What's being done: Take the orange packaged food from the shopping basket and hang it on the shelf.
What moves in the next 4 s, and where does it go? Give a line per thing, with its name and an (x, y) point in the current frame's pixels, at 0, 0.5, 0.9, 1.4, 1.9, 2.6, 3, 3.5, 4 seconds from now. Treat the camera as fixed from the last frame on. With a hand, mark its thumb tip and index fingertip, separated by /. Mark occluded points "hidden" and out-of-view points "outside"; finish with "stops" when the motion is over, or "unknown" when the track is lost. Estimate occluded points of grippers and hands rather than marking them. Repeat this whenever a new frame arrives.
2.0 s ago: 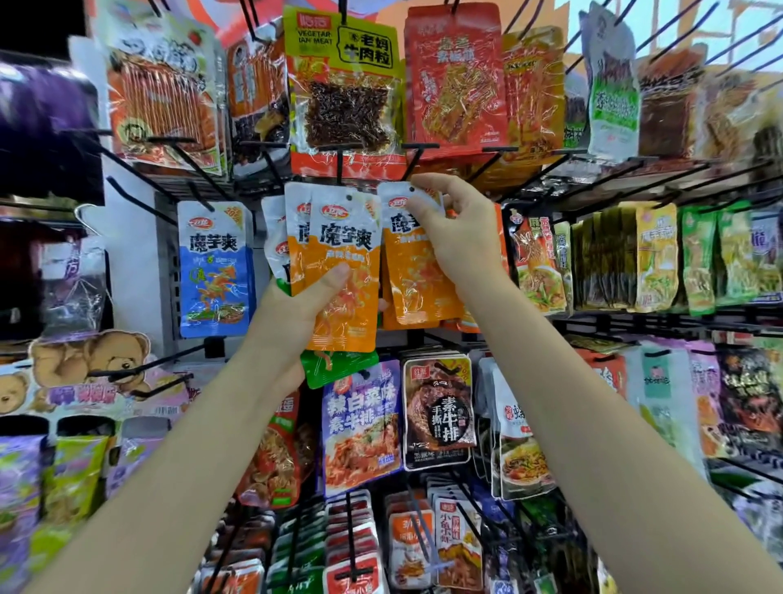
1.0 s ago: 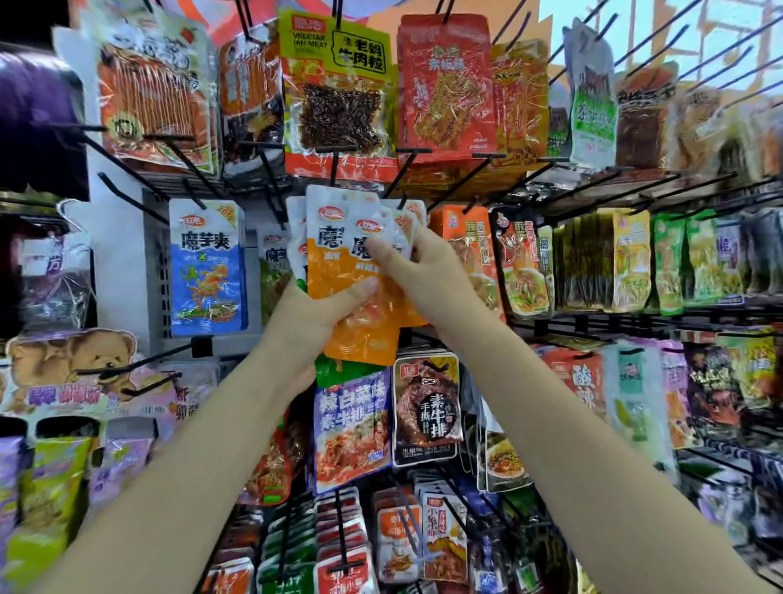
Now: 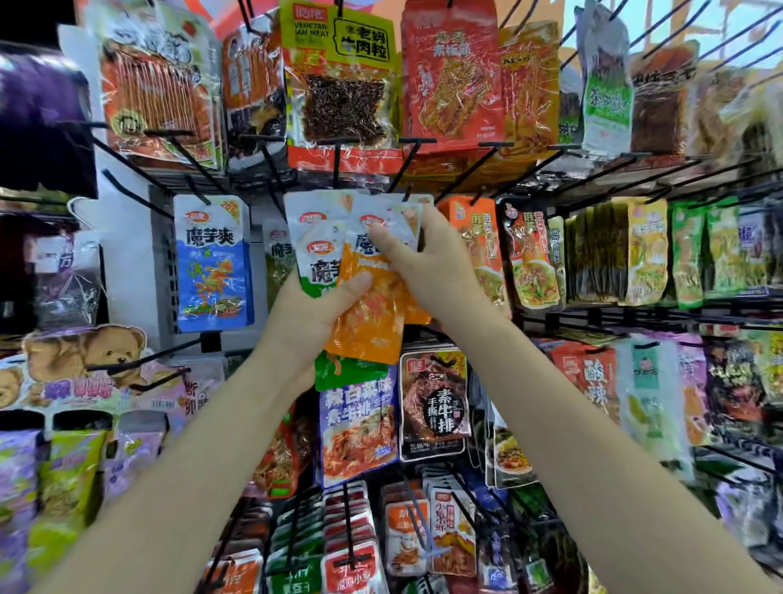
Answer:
orange and white konjac snack packet: (371, 282) (416, 255) (408, 261) (391, 292) stops
green and white konjac snack packet: (325, 279) (332, 287) (335, 284) (373, 274) (327, 244) (332, 255) hidden hidden hidden
green and white konjac snack packet: (300, 214) (277, 242) (278, 246) (261, 266) (239, 263) (261, 269) (340, 255) (349, 251) (341, 256)
left hand: (372, 275)/(361, 256) (341, 267)/(341, 267) (347, 267)/(338, 266) (284, 225)/(257, 253) (248, 219)/(241, 241) (271, 237)/(261, 258) (337, 251)/(303, 185) (351, 267)/(332, 190) (346, 284)/(330, 207)
right hand: (374, 222)/(386, 223) (406, 202)/(418, 185) (427, 200)/(427, 189) (377, 216)/(387, 198) (330, 185)/(333, 173) (365, 181)/(358, 179) (343, 191)/(345, 206) (346, 173)/(360, 203) (366, 194)/(372, 181)

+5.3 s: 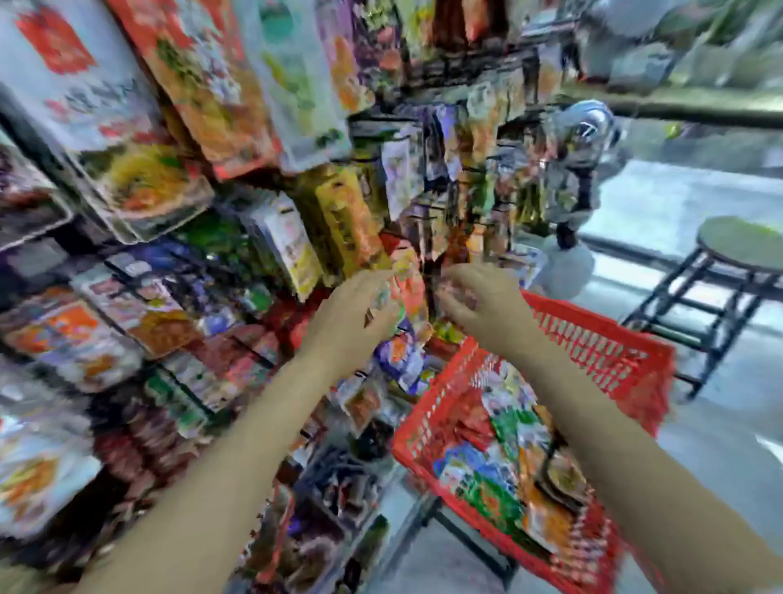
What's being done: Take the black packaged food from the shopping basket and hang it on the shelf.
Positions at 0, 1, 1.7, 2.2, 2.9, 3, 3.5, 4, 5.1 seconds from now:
bright orange snack packet: hidden hidden hidden (490, 411) (544, 375) (545, 385) (504, 452) (500, 454) (495, 469)
black snack packet: hidden hidden hidden hidden (516, 380) (519, 386) (525, 426) (517, 428) (502, 436)
left hand: (397, 303)/(391, 275) (471, 394)/(471, 353) (470, 399)/(472, 357) (470, 397)/(473, 357) (467, 420)/(468, 373) (463, 425)/(460, 382) (460, 432)/(453, 387) (459, 433)/(452, 388) (469, 502)/(444, 399)
right hand: (438, 290)/(444, 285) (522, 411)/(549, 394) (520, 392)/(552, 399) (478, 399)/(497, 413) (531, 372)/(541, 365) (533, 381)/(547, 373) (505, 448)/(558, 432) (498, 458)/(548, 446) (499, 467)/(526, 446)

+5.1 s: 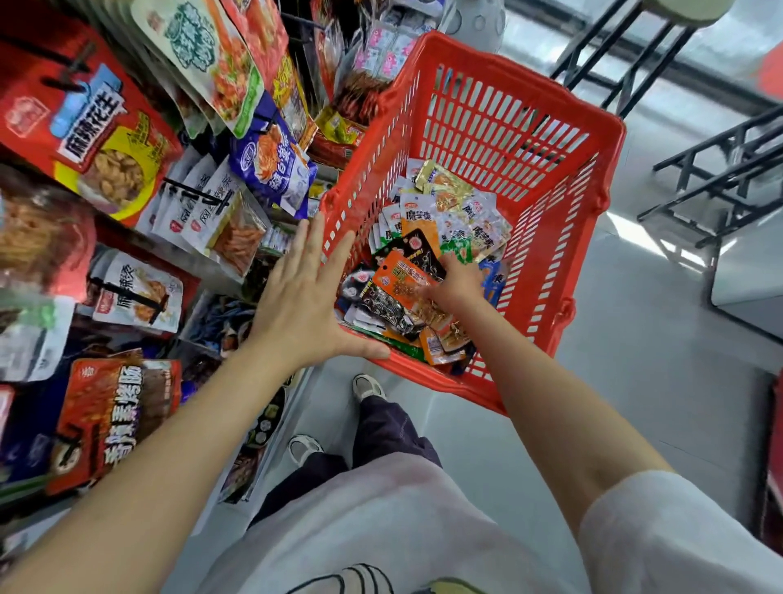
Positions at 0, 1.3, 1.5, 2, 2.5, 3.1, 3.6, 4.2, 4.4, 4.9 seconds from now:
bright orange snack packet: (410, 289) (371, 311) (372, 309) (393, 256) hidden hidden hidden hidden hidden hidden
black snack packet: (416, 252) (377, 266) (376, 266) (419, 211) hidden hidden hidden hidden hidden hidden
left hand: (392, 350)/(345, 223) (377, 358)/(335, 219) (375, 357)/(333, 220) (385, 330)/(328, 207) unknown
right hand: (415, 286)/(441, 259) (375, 316)/(392, 273) (379, 309)/(397, 265) (391, 262)/(405, 228) unknown

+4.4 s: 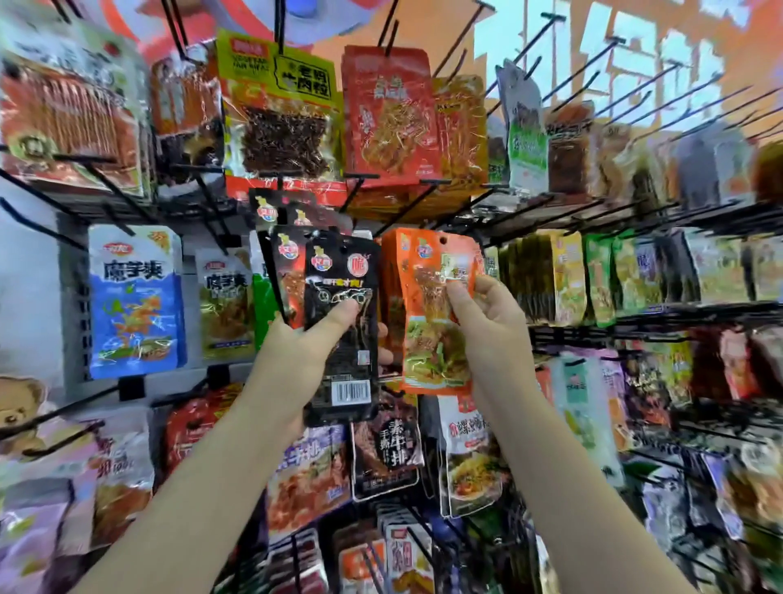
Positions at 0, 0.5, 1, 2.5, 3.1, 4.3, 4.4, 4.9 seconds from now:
bright orange snack packet: (437, 311) (429, 280) (430, 291) hidden (460, 325) stops
black snack packet: (341, 328) (360, 301) (371, 299) (443, 299) (476, 278) hidden hidden hidden
black snack packet: (291, 288) (316, 262) (329, 262) (408, 294) (445, 298) (485, 280) (495, 280) hidden
black snack packet: hidden hidden hidden (377, 259) (401, 261) (436, 297) (441, 293) (487, 273)
black snack packet: (308, 218) (324, 199) (332, 200) (395, 204) (415, 211) (400, 245) (401, 246) (416, 274)
black snack packet: (267, 218) (287, 197) (293, 196) (355, 202) (373, 223) (376, 228) (379, 226) (381, 233)
left hand: (360, 286)/(353, 307) (374, 259)/(352, 281) (396, 285)/(395, 294) (435, 275)/(425, 273) (444, 271)/(442, 272) (445, 278)/(435, 281) (454, 274)/(437, 277) (433, 256)/(415, 277)
right hand: (450, 284)/(453, 280) (435, 240)/(436, 218) (439, 247)/(435, 243) (449, 268)/(444, 269) (480, 232)/(485, 250) (487, 230)/(499, 236) (501, 222)/(503, 235) (499, 228)/(501, 256)

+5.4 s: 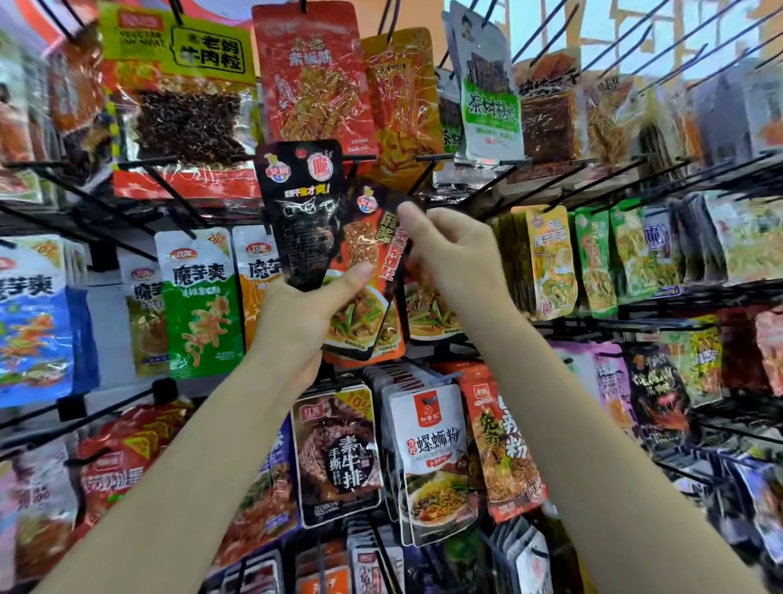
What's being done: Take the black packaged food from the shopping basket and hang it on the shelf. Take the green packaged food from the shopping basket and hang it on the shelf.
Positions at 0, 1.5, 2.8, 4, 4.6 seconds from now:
black snack packet: (365, 272) (447, 311) hidden hidden hidden
black snack packet: (303, 218) (413, 227) (433, 272) hidden hidden
left hand: (382, 264)/(365, 267) (440, 263)/(400, 192) (407, 286)/(403, 238) outside outside
right hand: (405, 209)/(407, 247) (432, 234)/(428, 251) (432, 223)/(451, 207) outside outside

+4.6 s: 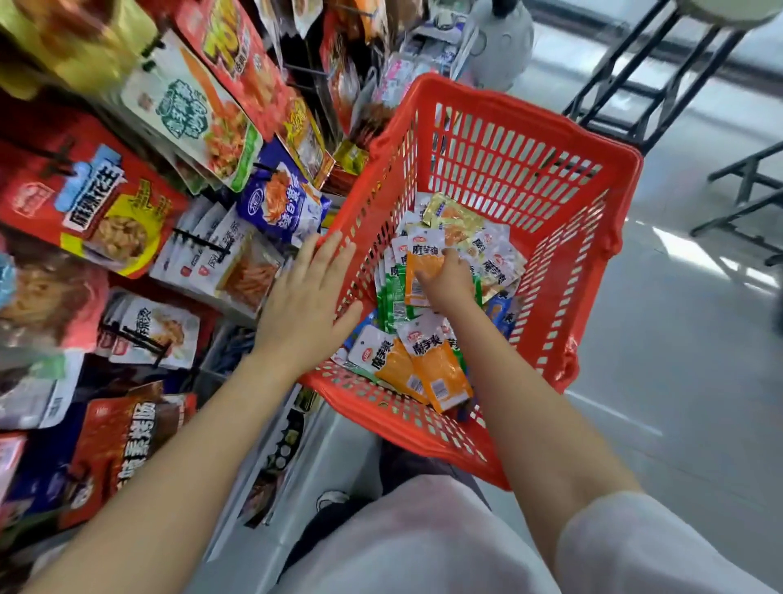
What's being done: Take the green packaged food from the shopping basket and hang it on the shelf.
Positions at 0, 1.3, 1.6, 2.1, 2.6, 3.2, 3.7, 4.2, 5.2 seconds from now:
bunch of orange and green snack packets: (423, 267) (380, 300) (396, 284) (396, 248) (282, 278) (184, 315) hidden hidden hidden
green and white konjac snack packet: hidden hidden (431, 343) (432, 346) (384, 336) (386, 267) hidden hidden hidden
left hand: (359, 297)/(345, 238) (352, 306)/(342, 240) (356, 303)/(343, 237) (413, 264)/(397, 236) (320, 279)/(319, 259) (246, 291)/(229, 273) unknown
right hand: (416, 270)/(445, 254) (361, 305)/(389, 275) (381, 271)/(397, 245) (385, 223)/(393, 185) (336, 310)/(355, 288) (389, 279)/(389, 248) unknown

